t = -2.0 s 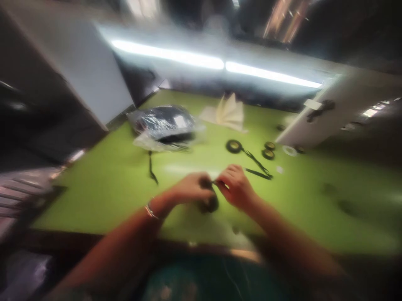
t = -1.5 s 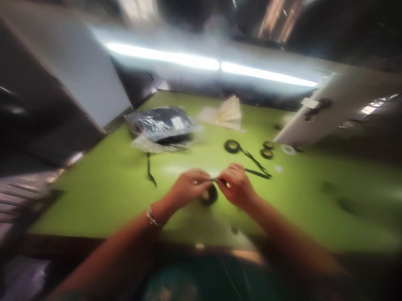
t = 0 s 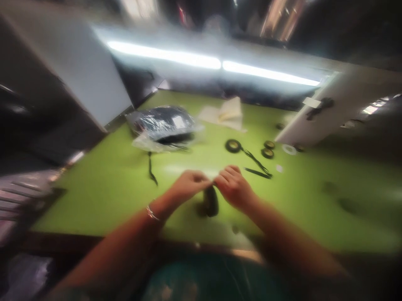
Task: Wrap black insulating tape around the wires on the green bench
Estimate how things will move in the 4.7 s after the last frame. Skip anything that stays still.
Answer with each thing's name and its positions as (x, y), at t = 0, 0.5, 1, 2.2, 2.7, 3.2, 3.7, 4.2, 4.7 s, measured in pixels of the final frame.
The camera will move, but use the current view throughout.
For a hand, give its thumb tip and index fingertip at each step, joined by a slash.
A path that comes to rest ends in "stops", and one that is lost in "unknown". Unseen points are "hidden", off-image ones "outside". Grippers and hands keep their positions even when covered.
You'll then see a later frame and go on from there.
black insulating tape roll: (211, 201) (212, 196) (208, 195) (203, 197) (205, 182) (205, 188) (207, 188) (206, 175) (214, 183)
short black wire bundle: (214, 182) (214, 184) (215, 184) (217, 181) (217, 181) (216, 178) (216, 177) (216, 180) (225, 177)
left hand: (213, 183)/(210, 186) (211, 184)/(211, 189) (213, 187)/(214, 184) (214, 182)/(212, 182) (210, 184)/(215, 184) (211, 185)/(213, 179) (214, 181)/(213, 179) (213, 182)/(216, 177) (215, 180)/(216, 166)

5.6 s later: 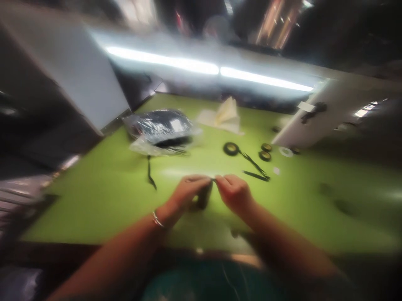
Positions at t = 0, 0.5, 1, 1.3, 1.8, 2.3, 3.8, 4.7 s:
black insulating tape roll: (204, 196) (200, 184) (205, 197) (204, 202) (201, 202) (199, 202) stops
left hand: (210, 180)/(211, 183) (211, 183)/(212, 180) (213, 188)/(215, 187) (214, 185)/(214, 183) (215, 182)/(217, 182) (211, 177)/(211, 186) (211, 179)/(210, 188) (207, 176)/(206, 187)
right hand: (219, 181)/(216, 182) (216, 184)/(217, 189) (218, 179)/(218, 185) (218, 180)/(217, 184) (219, 178)/(219, 183) (217, 180)/(215, 184) (217, 182)/(215, 187) (214, 183)/(211, 178)

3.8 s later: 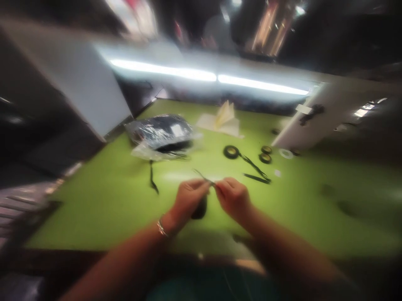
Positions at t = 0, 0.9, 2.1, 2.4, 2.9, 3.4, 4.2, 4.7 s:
black insulating tape roll: (200, 207) (198, 205) (213, 202) (212, 182) (206, 196) (204, 203) (199, 208) (199, 209)
short black wire bundle: (212, 184) (213, 186) (218, 185) (223, 182) (220, 185) (214, 181) (214, 187) (216, 186)
left hand: (212, 183)/(210, 191) (208, 180)/(207, 190) (215, 187)/(212, 183) (208, 186)/(208, 168) (218, 186)/(218, 183) (212, 182)/(215, 188) (212, 182)/(212, 193) (210, 181)/(211, 191)
right hand: (218, 185)/(216, 190) (214, 186)/(211, 181) (217, 185)/(219, 193) (221, 182)/(221, 189) (219, 186)/(222, 192) (222, 183)/(218, 184) (215, 187)/(215, 194) (216, 187)/(216, 192)

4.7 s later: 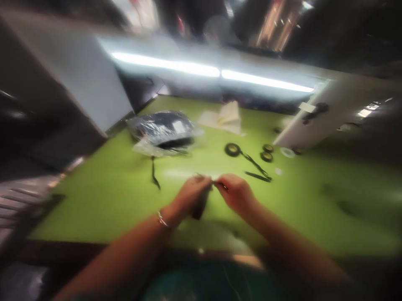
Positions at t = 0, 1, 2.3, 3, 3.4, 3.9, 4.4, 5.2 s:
black insulating tape roll: (200, 205) (204, 203) (203, 201) (203, 201) (205, 204) (207, 202) (208, 202) (212, 203)
left hand: (212, 178)/(212, 188) (213, 184)/(212, 185) (213, 180)/(212, 184) (211, 184)/(211, 183) (209, 181)/(208, 185) (215, 181)/(212, 186) (216, 189)/(217, 189) (210, 176)/(214, 186)

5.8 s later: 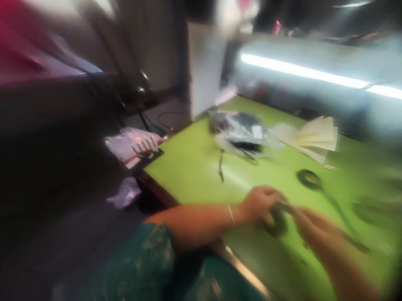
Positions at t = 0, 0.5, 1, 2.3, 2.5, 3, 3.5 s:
black insulating tape roll: (274, 220) (267, 211) (272, 221) (267, 219) (263, 219) (267, 219) (263, 215)
left hand: (286, 195)/(287, 202) (279, 186)/(285, 192) (288, 207)/(285, 207) (282, 197)/(273, 207) (283, 198)/(271, 206) (288, 204)/(277, 208) (282, 207)/(283, 206)

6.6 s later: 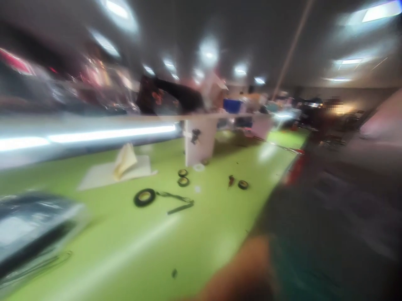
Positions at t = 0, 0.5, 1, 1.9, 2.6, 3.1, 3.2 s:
short black wire bundle: hidden (155, 266) (127, 253) (108, 287) (107, 287) (108, 283) (108, 283)

